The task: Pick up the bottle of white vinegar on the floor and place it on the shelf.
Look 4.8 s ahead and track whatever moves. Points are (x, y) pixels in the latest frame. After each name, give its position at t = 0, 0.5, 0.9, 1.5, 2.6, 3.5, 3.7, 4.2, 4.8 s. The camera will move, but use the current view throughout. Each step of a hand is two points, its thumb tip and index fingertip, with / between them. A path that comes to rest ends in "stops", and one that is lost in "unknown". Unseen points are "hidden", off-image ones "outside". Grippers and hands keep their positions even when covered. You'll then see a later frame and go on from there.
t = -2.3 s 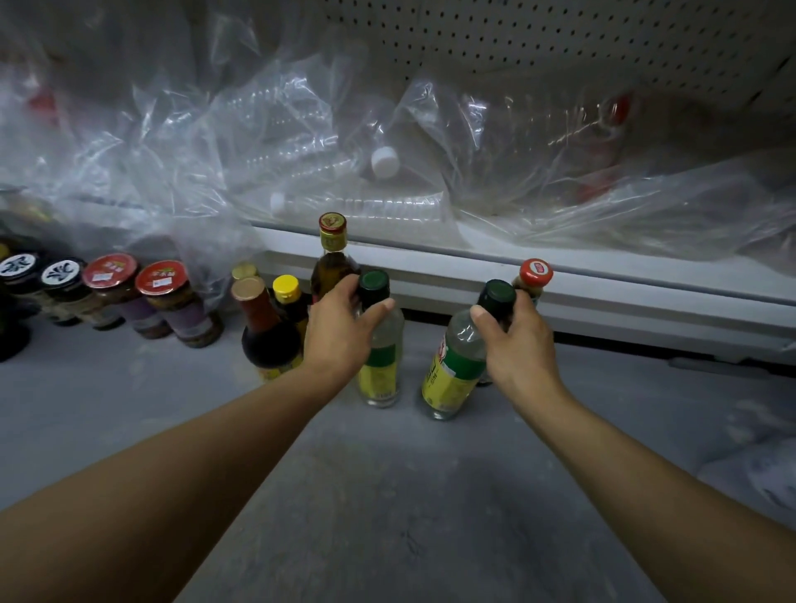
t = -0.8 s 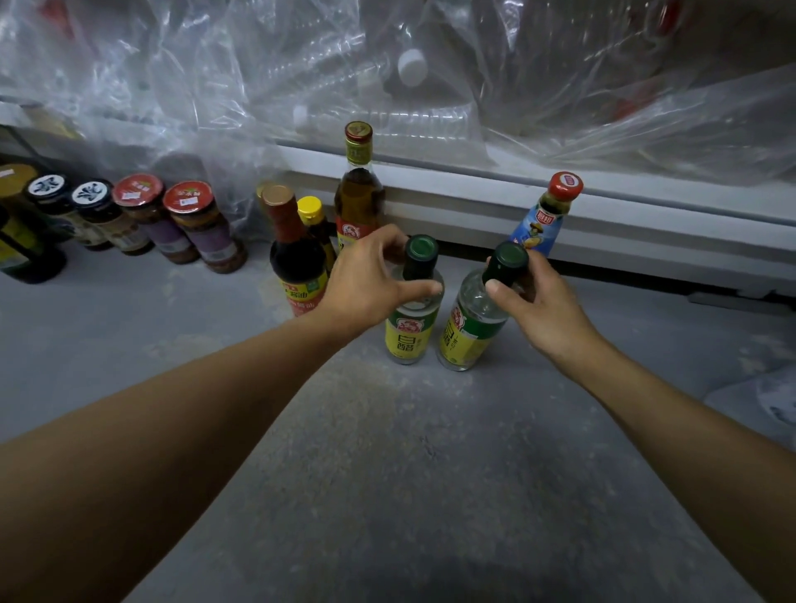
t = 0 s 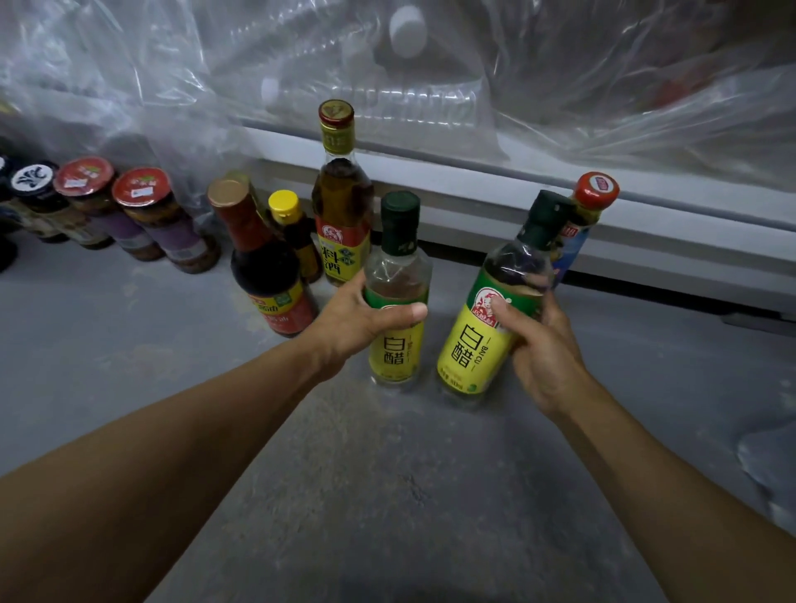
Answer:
white vinegar bottle with green cap: (397, 298) (319, 225) hidden hidden hidden hidden hidden hidden hidden
left hand: (425, 314)/(414, 274) (369, 159)/(384, 230) unknown
right hand: (480, 307)/(497, 273) (631, 132)/(489, 246) unknown

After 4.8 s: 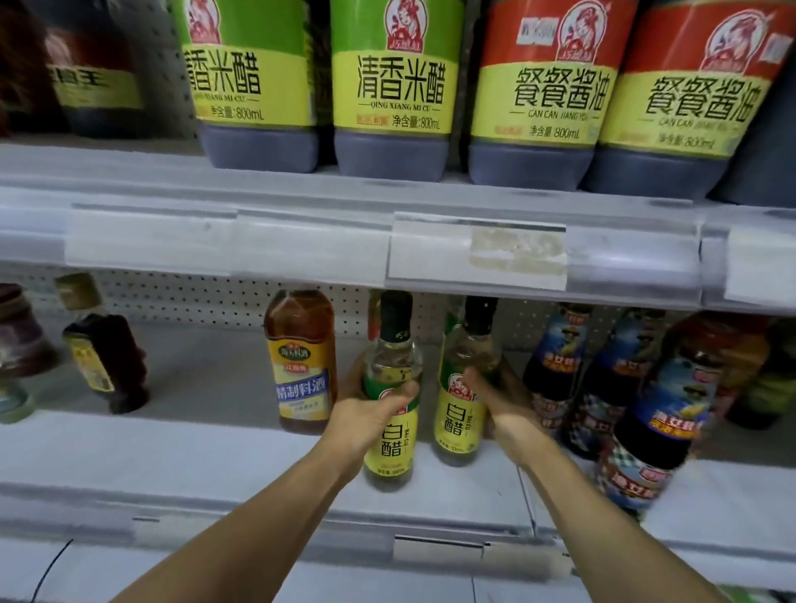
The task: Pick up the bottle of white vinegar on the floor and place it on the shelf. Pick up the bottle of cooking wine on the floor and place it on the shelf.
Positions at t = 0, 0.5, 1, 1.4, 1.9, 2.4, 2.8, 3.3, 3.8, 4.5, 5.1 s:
white vinegar bottle with green cap: (392, 395) (385, 394) (392, 398) (419, 408) (465, 416) (468, 415) (470, 414) (471, 414) (471, 436) stops
white vinegar bottle with green cap: (466, 383) (466, 379) (462, 371) (455, 333) stops
left hand: (416, 385)/(392, 366) (409, 388)/(391, 382) (418, 397)/(402, 376) (453, 408)/(440, 395) (492, 408)/(484, 404) (433, 402)/(487, 414) (433, 400)/(486, 413) (435, 403)/(482, 413) (443, 483)/(439, 481) outside outside
right hand: (457, 369)/(464, 346) (444, 442)/(468, 399) (444, 433)/(468, 379) (505, 442)/(488, 419) (496, 485)/(481, 442) (472, 486)/(474, 426) (463, 489)/(471, 417) (462, 492)/(469, 423) (506, 545)/(537, 491) outside outside

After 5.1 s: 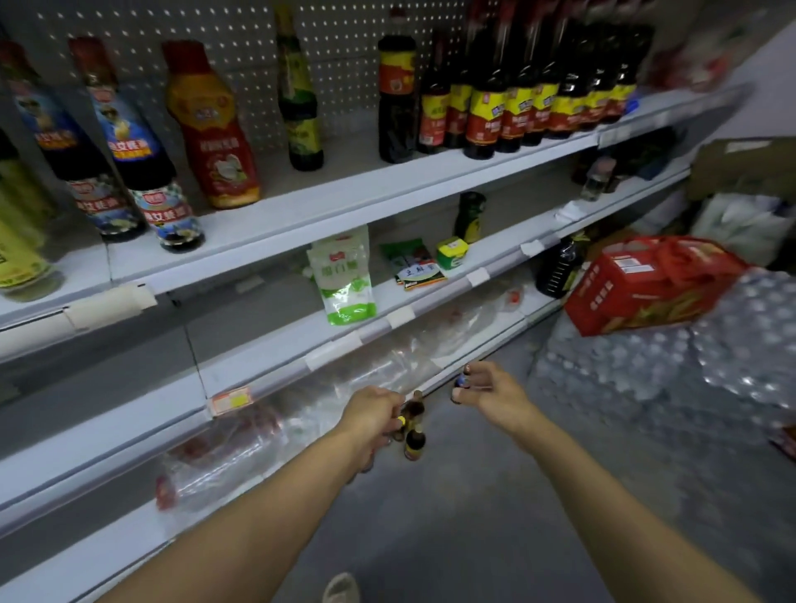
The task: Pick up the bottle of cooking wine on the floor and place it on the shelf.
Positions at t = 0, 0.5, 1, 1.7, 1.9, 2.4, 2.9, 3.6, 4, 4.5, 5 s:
dark Haitian soy sauce bottle: (414, 444) (414, 444) (414, 444) (414, 444) (414, 444) (414, 444) (414, 444) (416, 442) (415, 441) (416, 467) (407, 465)
left hand: (401, 398)/(401, 402) (437, 288)/(438, 287) (415, 254)/(418, 253) (423, 276)/(424, 281) (429, 300)/(436, 295) (438, 350)/(442, 347) (444, 395)/(440, 406) (427, 425)/(410, 442) (415, 423)/(409, 431) (397, 453)/(401, 460) (375, 454)/(388, 449)
right hand: (449, 389)/(463, 369) (469, 291)/(477, 278) (439, 253)/(440, 243) (437, 265)/(423, 264) (439, 283)/(424, 282) (443, 321)/(427, 323) (439, 364)/(424, 365) (424, 405)/(409, 403) (416, 411)/(407, 409) (409, 409)/(404, 411) (373, 395)/(381, 396)

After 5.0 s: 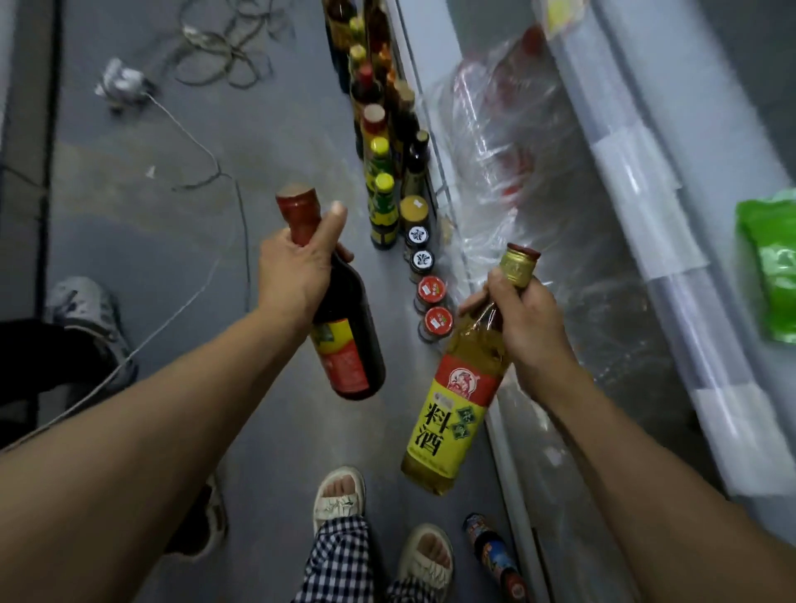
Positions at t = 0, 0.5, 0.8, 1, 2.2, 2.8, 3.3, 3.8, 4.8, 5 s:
cooking wine bottle with yellow and red label: (465, 379) (685, 381) hidden hidden hidden hidden hidden hidden hidden hidden

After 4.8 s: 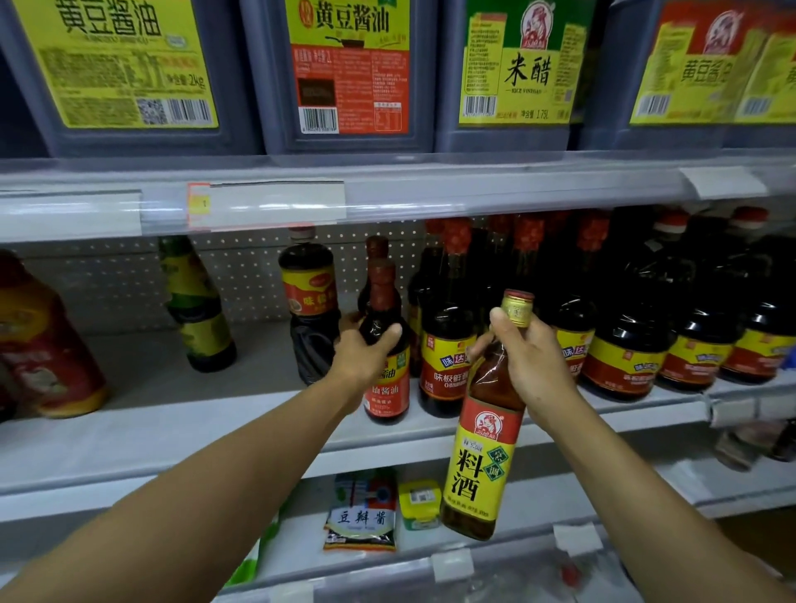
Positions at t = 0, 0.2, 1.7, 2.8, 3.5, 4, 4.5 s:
cooking wine bottle with yellow and red label: (488, 425) (487, 427) (389, 452) outside outside outside outside
dark Haitian soy sauce bottle: (386, 348) (386, 348) (384, 312) hidden hidden hidden hidden
left hand: (401, 328)/(379, 322) (407, 402)/(369, 367) (322, 434)/(287, 418) outside outside outside outside
right hand: (490, 306)/(478, 334) (491, 308)/(477, 337) (375, 314)/(376, 341) outside outside outside outside

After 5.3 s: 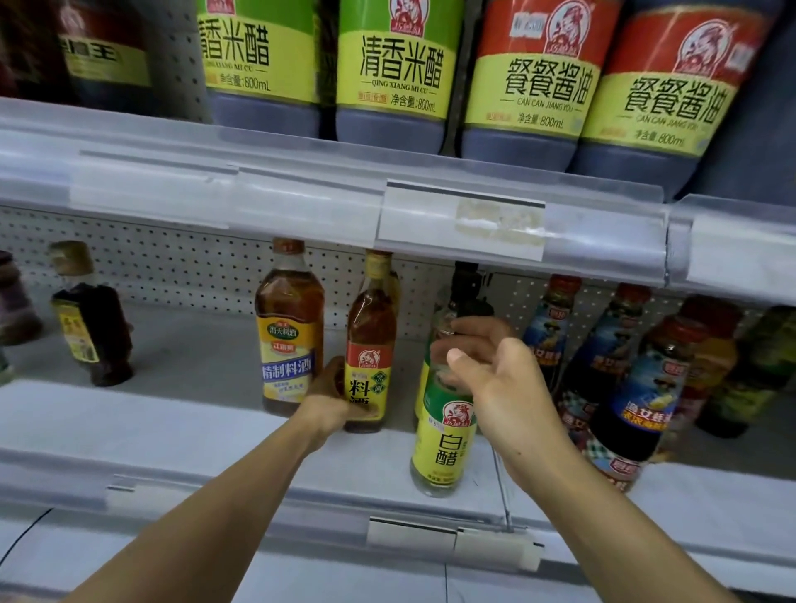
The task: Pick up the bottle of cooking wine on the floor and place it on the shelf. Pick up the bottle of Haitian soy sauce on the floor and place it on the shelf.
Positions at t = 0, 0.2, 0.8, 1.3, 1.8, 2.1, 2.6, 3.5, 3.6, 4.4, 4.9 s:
left hand: (378, 416)/(361, 370) (378, 414)/(363, 369) (391, 407)/(352, 370) (392, 406)/(354, 371) (384, 450)/(343, 407) (388, 458)/(350, 414) (434, 478)/(390, 446) outside outside outside outside
right hand: (448, 349)/(444, 327) (450, 351)/(443, 330) (479, 351)/(478, 330) (488, 354)/(486, 334) (448, 443)/(462, 402) (444, 439)/(464, 395) (501, 478)/(504, 432) outside outside outside outside

